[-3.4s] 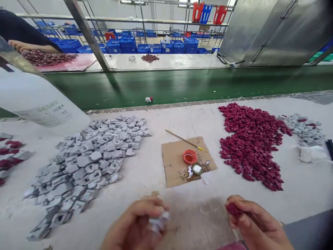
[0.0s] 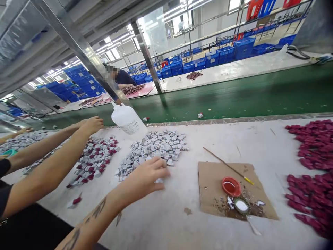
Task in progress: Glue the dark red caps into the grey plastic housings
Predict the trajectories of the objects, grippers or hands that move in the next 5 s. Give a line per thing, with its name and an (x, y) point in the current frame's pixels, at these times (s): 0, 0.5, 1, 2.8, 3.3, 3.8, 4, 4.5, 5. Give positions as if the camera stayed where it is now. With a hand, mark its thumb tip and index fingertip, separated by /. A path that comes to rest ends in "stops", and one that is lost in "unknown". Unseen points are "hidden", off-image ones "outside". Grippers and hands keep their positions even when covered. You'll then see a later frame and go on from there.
grey plastic housing: hidden (178, 209) outside (197, 170) (209, 117) (195, 123) stops
dark red cap: hidden outside (231, 206) (198, 164) (210, 115) (199, 123) stops
grey plastic housing: hidden (173, 184) (173, 184) (173, 184) (173, 184) (177, 201) (179, 212) outside outside
dark red cap: hidden hidden hidden hidden hidden hidden outside (246, 207) outside
left hand: (167, 178)/(172, 175) (177, 219)/(183, 207) outside (202, 172)/(203, 158) (215, 124)/(214, 116) (172, 201)/(182, 209) (177, 223)/(186, 224) outside outside

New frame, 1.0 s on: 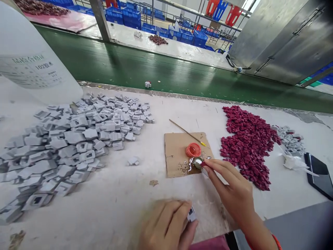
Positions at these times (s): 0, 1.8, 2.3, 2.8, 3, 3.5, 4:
grey plastic housing: (191, 214) (177, 135) (182, 84) (171, 84) stops
dark red cap: (203, 164) (180, 127) (184, 82) (175, 85) stops
grey plastic housing: (134, 161) (134, 161) (134, 161) (141, 178) (145, 188) (182, 219) (183, 209)
dark red cap: hidden hidden hidden hidden (235, 203) (203, 163) (196, 204)
left hand: (187, 215)/(190, 206) (179, 139)/(178, 124) (186, 94)/(184, 86) (135, 180)/(149, 184) (143, 200)/(153, 196) (179, 224)/(182, 213) (184, 213)/(185, 207)
right hand: (209, 169)/(204, 163) (248, 184)/(242, 173) unknown

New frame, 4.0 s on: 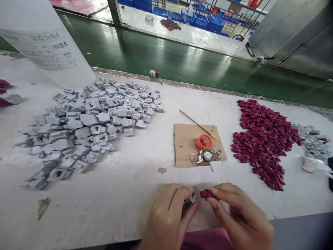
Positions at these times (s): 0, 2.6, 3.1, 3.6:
grey plastic housing: (191, 197) (174, 65) stops
dark red cap: (206, 194) (179, 67) stops
grey plastic housing: hidden hidden (194, 205) (184, 201)
dark red cap: hidden (274, 205) (217, 160) (216, 170)
left hand: (191, 201)/(193, 196) (182, 205)/(182, 185) unknown
right hand: (211, 197)/(212, 192) (254, 197)/(241, 184) (221, 164)/(216, 159) (221, 177)/(220, 171)

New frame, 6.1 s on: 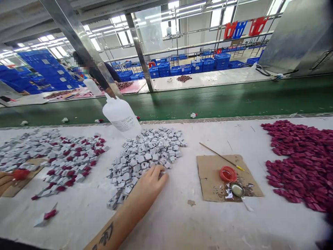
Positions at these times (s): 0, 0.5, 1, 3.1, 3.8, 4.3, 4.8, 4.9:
grey plastic housing: (162, 174) (208, 249) (217, 236) (176, 121) stops
dark red cap: hidden (276, 214) (240, 189) hidden hidden (177, 121) stops
grey plastic housing: hidden hidden hidden hidden (180, 204) (195, 220) (212, 240) (215, 243)
dark red cap: hidden hidden hidden hidden (282, 228) (250, 195) (236, 188) (237, 189)
left hand: (153, 182)/(167, 178) outside/(205, 233) outside (206, 119)/(204, 115) (180, 207)/(187, 210) unknown

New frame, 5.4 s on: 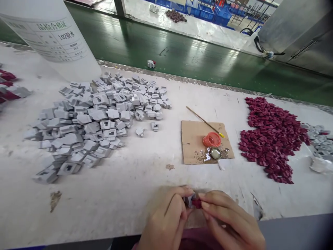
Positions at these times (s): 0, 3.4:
grey plastic housing: (189, 201) (172, 67)
dark red cap: (197, 203) (167, 67)
grey plastic housing: (155, 126) (186, 197)
left hand: (182, 205)/(189, 218) (181, 198)/(187, 189)
right hand: (210, 209)/(202, 207) (229, 164)/(225, 153)

